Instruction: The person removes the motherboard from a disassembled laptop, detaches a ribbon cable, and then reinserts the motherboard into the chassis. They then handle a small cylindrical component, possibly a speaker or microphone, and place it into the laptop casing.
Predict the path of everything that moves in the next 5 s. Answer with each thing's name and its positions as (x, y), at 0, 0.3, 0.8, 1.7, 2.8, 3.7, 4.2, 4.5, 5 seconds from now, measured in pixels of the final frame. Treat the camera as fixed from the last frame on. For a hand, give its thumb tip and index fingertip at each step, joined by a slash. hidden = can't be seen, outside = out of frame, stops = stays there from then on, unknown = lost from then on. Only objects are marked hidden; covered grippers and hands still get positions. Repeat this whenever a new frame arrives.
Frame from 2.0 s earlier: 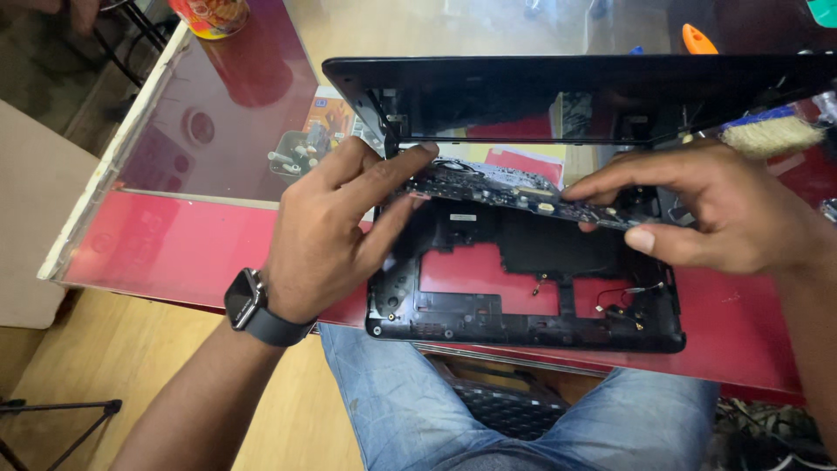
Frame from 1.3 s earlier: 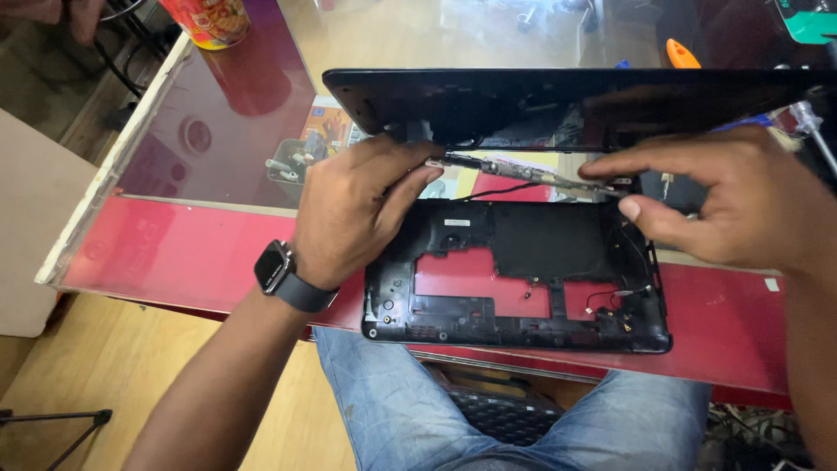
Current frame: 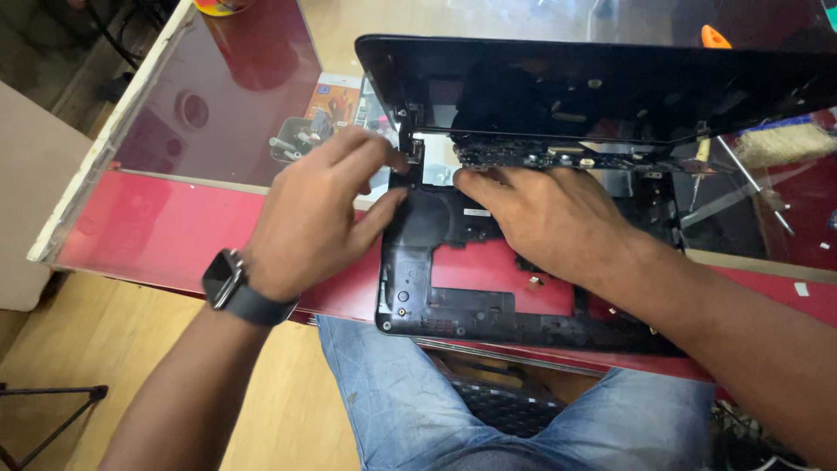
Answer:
left hand: (397, 194)/(393, 173) (413, 224)/(425, 194) (435, 227)/(432, 189) (405, 223)/(420, 183) (420, 183)/(425, 172) (397, 194)/(401, 179) (403, 207)/(432, 182) (406, 205)/(431, 179) (437, 203)/(431, 184)
right hand: (494, 199)/(468, 182) (495, 203)/(464, 178) (504, 209)/(471, 190) (504, 200)/(475, 193) (506, 209)/(451, 189) (508, 213)/(445, 189) (517, 215)/(442, 185) (527, 204)/(486, 177) (525, 211)/(477, 186)

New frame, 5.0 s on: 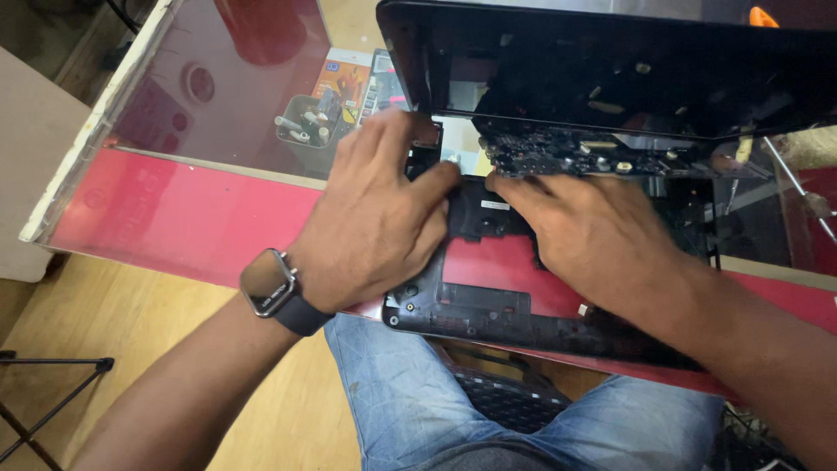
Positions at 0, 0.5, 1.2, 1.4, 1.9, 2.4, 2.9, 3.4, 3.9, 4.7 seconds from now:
left hand: (453, 197)/(446, 176) (474, 196)/(471, 179) (466, 196)/(464, 182) (463, 196)/(461, 183) (460, 197)/(463, 180) (462, 193)/(461, 177) (471, 193)/(478, 179) (464, 194)/(492, 175) stops
right hand: (545, 207)/(495, 178) (550, 208)/(545, 215) (534, 190)/(517, 176) (541, 185)/(531, 182) (534, 185)/(520, 186) (534, 183)/(515, 182) (549, 200)/(524, 202) (574, 203)/(547, 185) (582, 207)/(546, 177) (546, 166)/(549, 183)

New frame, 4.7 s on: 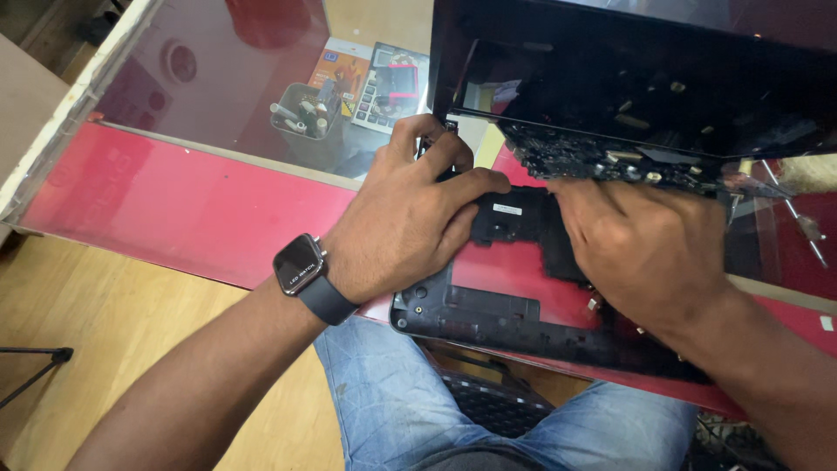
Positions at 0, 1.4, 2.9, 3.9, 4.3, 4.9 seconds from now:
blue laptop motherboard: (617, 162) (608, 177) (612, 174) (609, 174) (607, 175) (615, 183)
left hand: (475, 199)/(504, 182) (468, 207)/(481, 174) (483, 168)/(469, 167) (487, 199)/(498, 183) (482, 209)/(490, 192) (476, 211)/(497, 181)
right hand: (562, 176)/(564, 193) (572, 219)/(545, 195) (563, 213)/(521, 190) (560, 229)/(516, 186) (553, 224)/(512, 191) (552, 252)/(515, 194)

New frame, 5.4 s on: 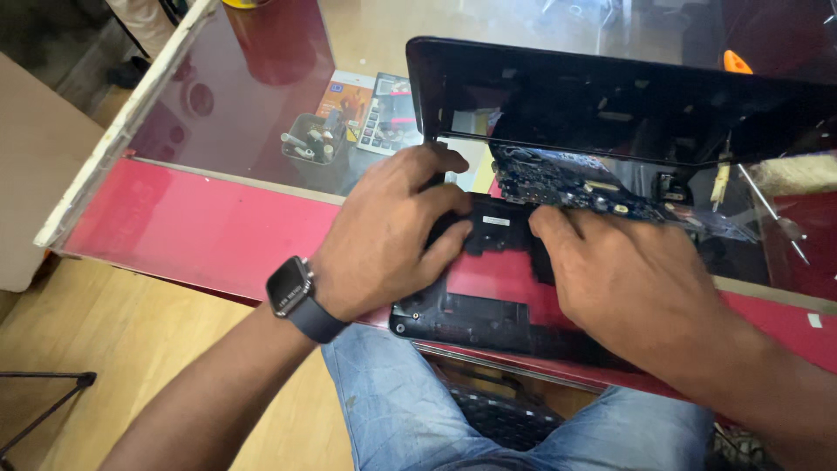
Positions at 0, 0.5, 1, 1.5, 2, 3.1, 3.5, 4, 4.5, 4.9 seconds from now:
blue laptop motherboard: (595, 191) (603, 195) (605, 200) (593, 217) (571, 243) (551, 237) (555, 229) (549, 229) (544, 234) (541, 234)
thin wires with white connectors: hidden hidden hidden hidden hidden (667, 331) (678, 342) (707, 310) (579, 279) (581, 273)
left hand: (468, 226)/(467, 211) (509, 196)/(524, 176) (497, 209)/(510, 181) (480, 239)/(497, 211) (457, 270)/(469, 244) (428, 275)/(444, 238) (433, 261)/(449, 232) (429, 262)/(442, 232) stops
right hand: (562, 231)/(553, 240) (586, 261)/(554, 234) (628, 340)/(593, 322) (631, 324)/(624, 291) (651, 303)/(600, 278) (685, 334)/(667, 311) (648, 351)/(626, 322) (689, 284)/(664, 252) (593, 276)/(571, 237) (594, 265)/(577, 236)

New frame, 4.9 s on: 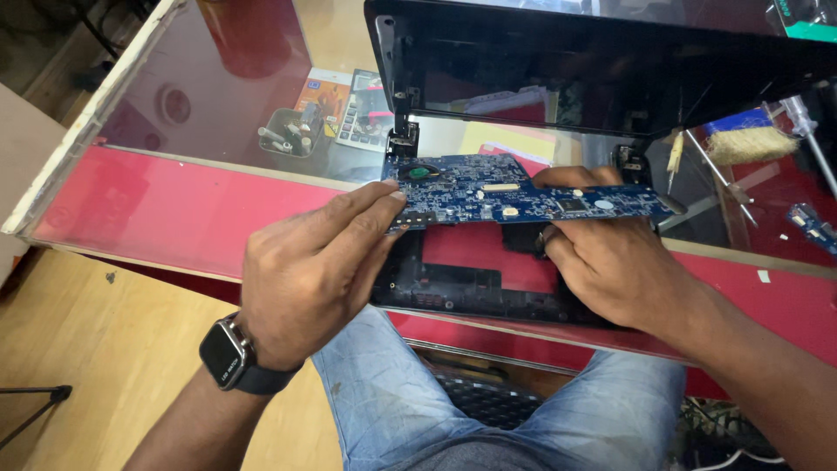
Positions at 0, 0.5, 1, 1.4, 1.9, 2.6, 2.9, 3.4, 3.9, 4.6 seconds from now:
blue laptop motherboard: (498, 194) (497, 190) (498, 187) (495, 195) (493, 204) (487, 232) (488, 232) (487, 234) (484, 234) (489, 240)
thin wires with white connectors: (544, 241) (547, 231) hidden hidden hidden (641, 246) (666, 239) (690, 218) (689, 235) (686, 266)
left hand: (391, 226)/(400, 200) (391, 220)/(400, 195) (394, 212)/(401, 188) (390, 214)/(402, 191) (389, 228)/(397, 203) (385, 264)/(399, 231) (382, 264)/(398, 232) (375, 264)/(396, 232) (379, 263)/(397, 234) (385, 276)/(401, 247)
right hand: (556, 232)/(539, 206) (559, 221)/(539, 191) (547, 224)/(538, 195) (538, 236)/(523, 206) (537, 272)/(528, 199) (627, 288)/(633, 274) (663, 253)/(661, 242) (740, 196)/(726, 193) (622, 275)/(600, 243) (717, 189)/(719, 186)

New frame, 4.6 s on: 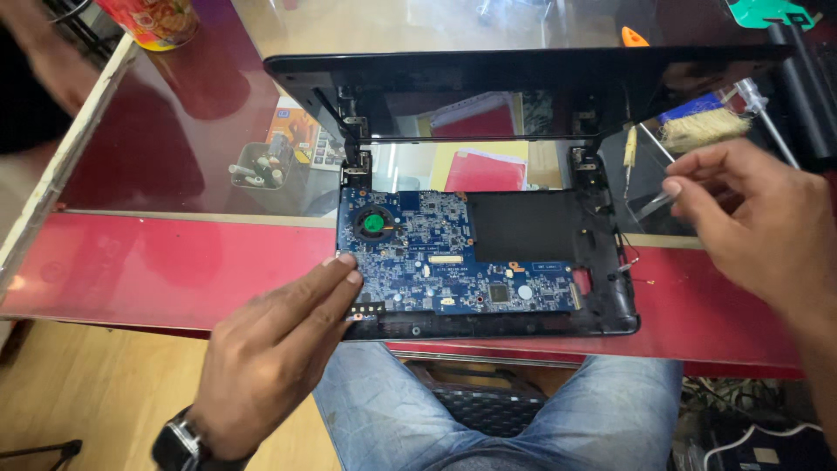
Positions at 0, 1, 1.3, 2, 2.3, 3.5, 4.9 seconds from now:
left hand: (346, 312)/(357, 282) (397, 345)/(386, 252) (394, 324)/(381, 249) (381, 336)/(381, 246) (383, 340)/(385, 250) (365, 331)/(345, 260) (424, 270)/(412, 202)
right hand: (672, 181)/(673, 178) (721, 146)/(703, 171) (526, 323)/(506, 266) (539, 320)/(502, 273) (544, 311)/(510, 270) (537, 307)/(507, 276) (512, 300)/(465, 258)

